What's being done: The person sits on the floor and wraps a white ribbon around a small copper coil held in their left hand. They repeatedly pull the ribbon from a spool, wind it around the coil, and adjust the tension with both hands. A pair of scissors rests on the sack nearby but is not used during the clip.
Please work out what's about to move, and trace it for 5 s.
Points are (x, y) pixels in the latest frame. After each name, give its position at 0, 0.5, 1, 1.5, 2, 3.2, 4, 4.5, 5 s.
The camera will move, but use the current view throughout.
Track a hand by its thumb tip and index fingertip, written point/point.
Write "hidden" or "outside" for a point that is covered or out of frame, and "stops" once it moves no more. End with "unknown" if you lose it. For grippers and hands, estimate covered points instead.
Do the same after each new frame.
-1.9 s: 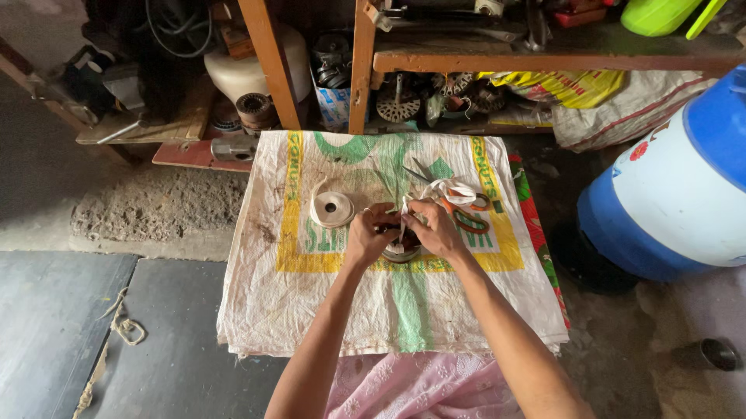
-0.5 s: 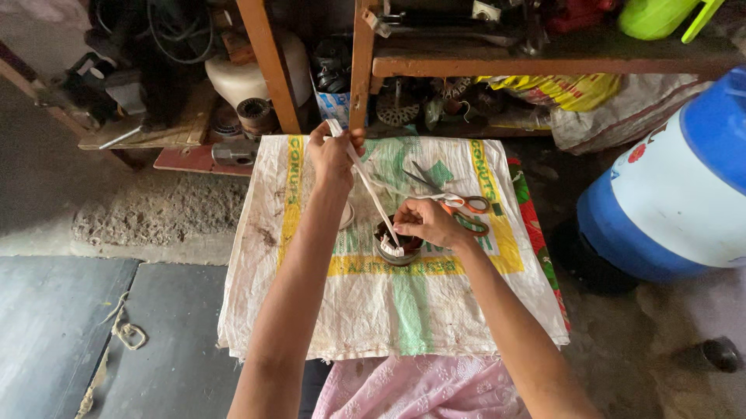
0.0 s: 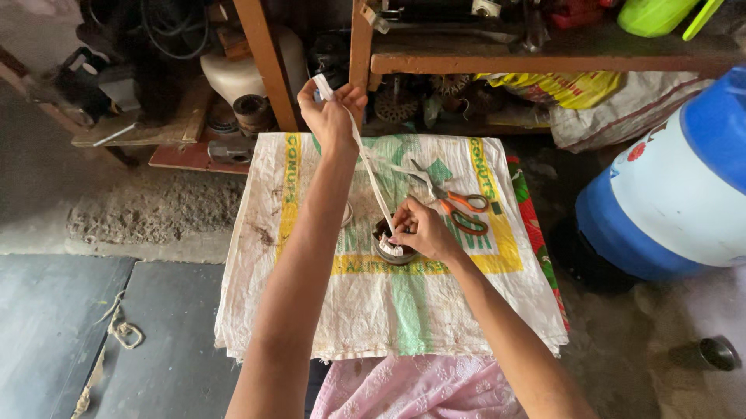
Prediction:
white ribbon strip: (353, 130) (369, 186) (374, 178) (376, 181) (379, 184) (392, 189) (395, 183) stops
left hand: (335, 92)/(319, 79) (373, 126)/(356, 107) (364, 219)/(391, 201) (382, 225)/(388, 217) (384, 219)/(377, 227) (386, 193)/(367, 176) (392, 259)/(392, 235) (388, 259)/(396, 245) (392, 254)/(394, 245)
right hand: (390, 241)/(397, 224) (387, 240)/(393, 230) (393, 234)/(392, 227) (396, 232)/(395, 230) (385, 243)/(398, 237) (391, 234)/(395, 231) (385, 223)/(398, 225) stops

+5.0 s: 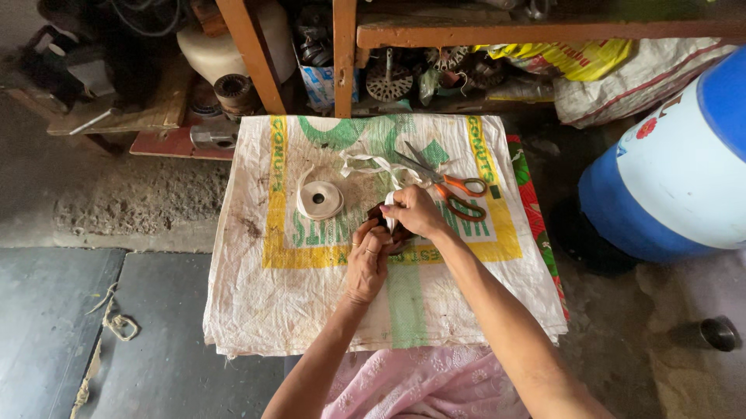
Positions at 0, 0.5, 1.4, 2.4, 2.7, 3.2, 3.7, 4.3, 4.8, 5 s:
left hand: (387, 245)/(388, 235) (387, 245)/(390, 237) (388, 244)/(390, 237) (396, 230)/(385, 226) (395, 231)/(387, 229) (393, 229)/(385, 231) (395, 225)/(385, 226) stops
right hand: (379, 208)/(388, 214) (380, 207)/(390, 211) (381, 204)/(395, 211) (388, 220)/(393, 221) (391, 216)/(393, 219) (445, 212)/(446, 216) (422, 226)/(423, 231) (416, 226)/(414, 229) stops

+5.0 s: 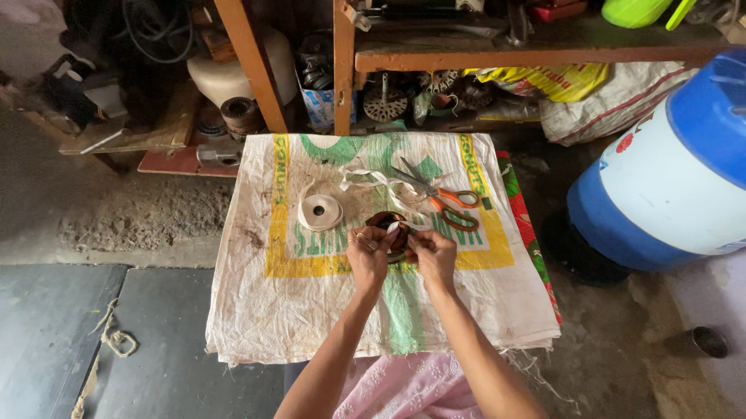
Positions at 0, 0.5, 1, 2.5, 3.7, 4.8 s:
right hand: (410, 237)/(411, 237) (410, 237)/(409, 236) (409, 234)/(413, 233) (409, 242)/(405, 232) (415, 240)/(407, 238) (391, 235)/(395, 237)

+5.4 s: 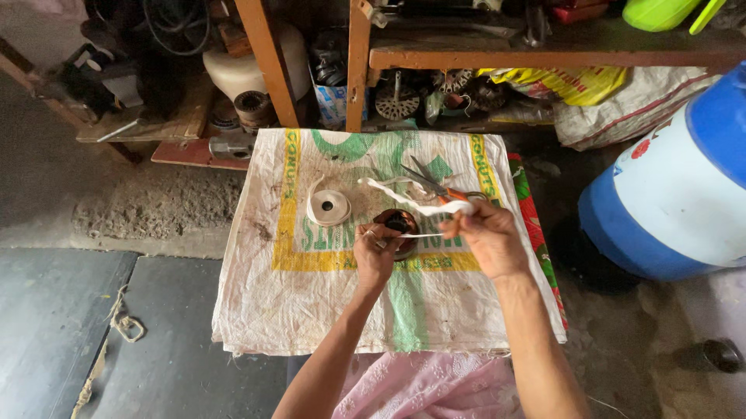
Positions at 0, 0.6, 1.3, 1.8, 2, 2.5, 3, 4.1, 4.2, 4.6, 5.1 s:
white ribbon strip: (434, 209) (421, 261) (458, 270) (430, 264) (433, 272) (433, 274) (431, 272) (408, 264) stops
right hand: (464, 222)/(462, 221) (467, 238)/(468, 234) (481, 269)/(485, 266) (432, 244)/(433, 230) (441, 253)/(441, 245) (448, 254)/(452, 252) (446, 261)/(450, 264) (422, 272)/(426, 270) (420, 271)/(425, 269) (421, 267)/(426, 265) (409, 262)/(410, 257)

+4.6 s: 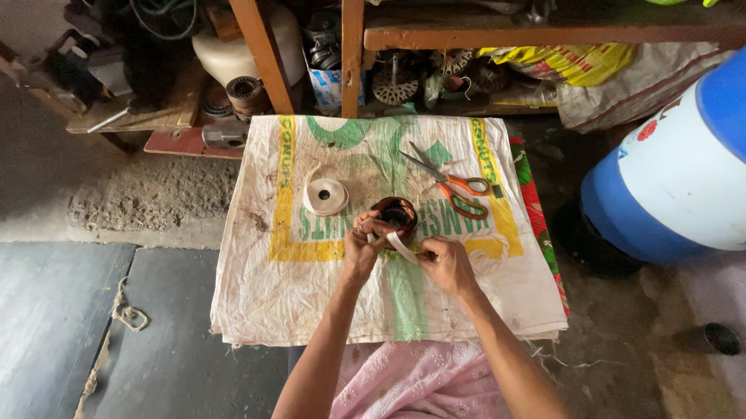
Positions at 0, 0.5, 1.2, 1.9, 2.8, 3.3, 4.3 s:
white ribbon strip: (408, 254) (404, 254) (402, 253) (428, 266) (424, 267) (452, 188) (474, 149)
right hand: (422, 257)/(426, 255) (409, 252)/(410, 247) (409, 247)/(406, 242) (401, 225)/(396, 219) (389, 205)/(391, 203) (557, 105)/(561, 110) (518, 105)/(521, 111)

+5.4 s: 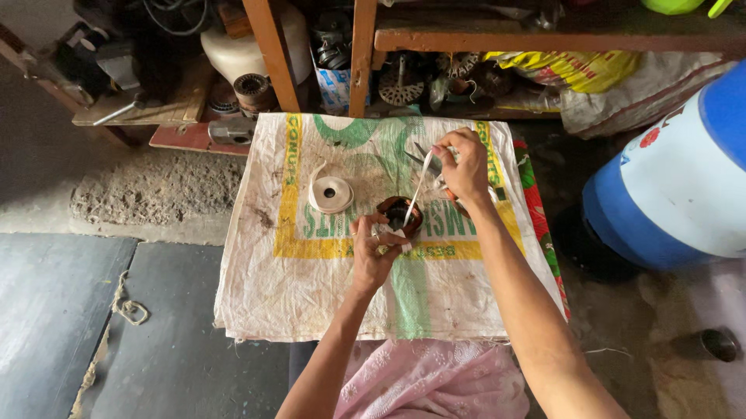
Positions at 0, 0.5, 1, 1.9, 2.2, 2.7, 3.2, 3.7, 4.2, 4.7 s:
white ribbon strip: (427, 165) (471, 191) (463, 188) (467, 187) (469, 187) (471, 188) (470, 186) (456, 190) stops
left hand: (401, 251)/(403, 241) (402, 248)/(404, 243) (404, 248)/(408, 241) (406, 253)/(409, 239) (401, 245)/(404, 234) (409, 217)/(412, 206) (402, 198)/(400, 199) (389, 191)/(383, 189) (380, 182)/(374, 182) (382, 173)/(373, 172)
right hand: (435, 148)/(438, 151) (405, 193)/(410, 194) (397, 217)/(403, 216) (399, 192)/(406, 191) (399, 193)/(403, 197) (401, 197)/(402, 197) (415, 186)/(419, 178) (396, 227)/(406, 218) (391, 223)/(402, 215) (387, 224)/(395, 215)

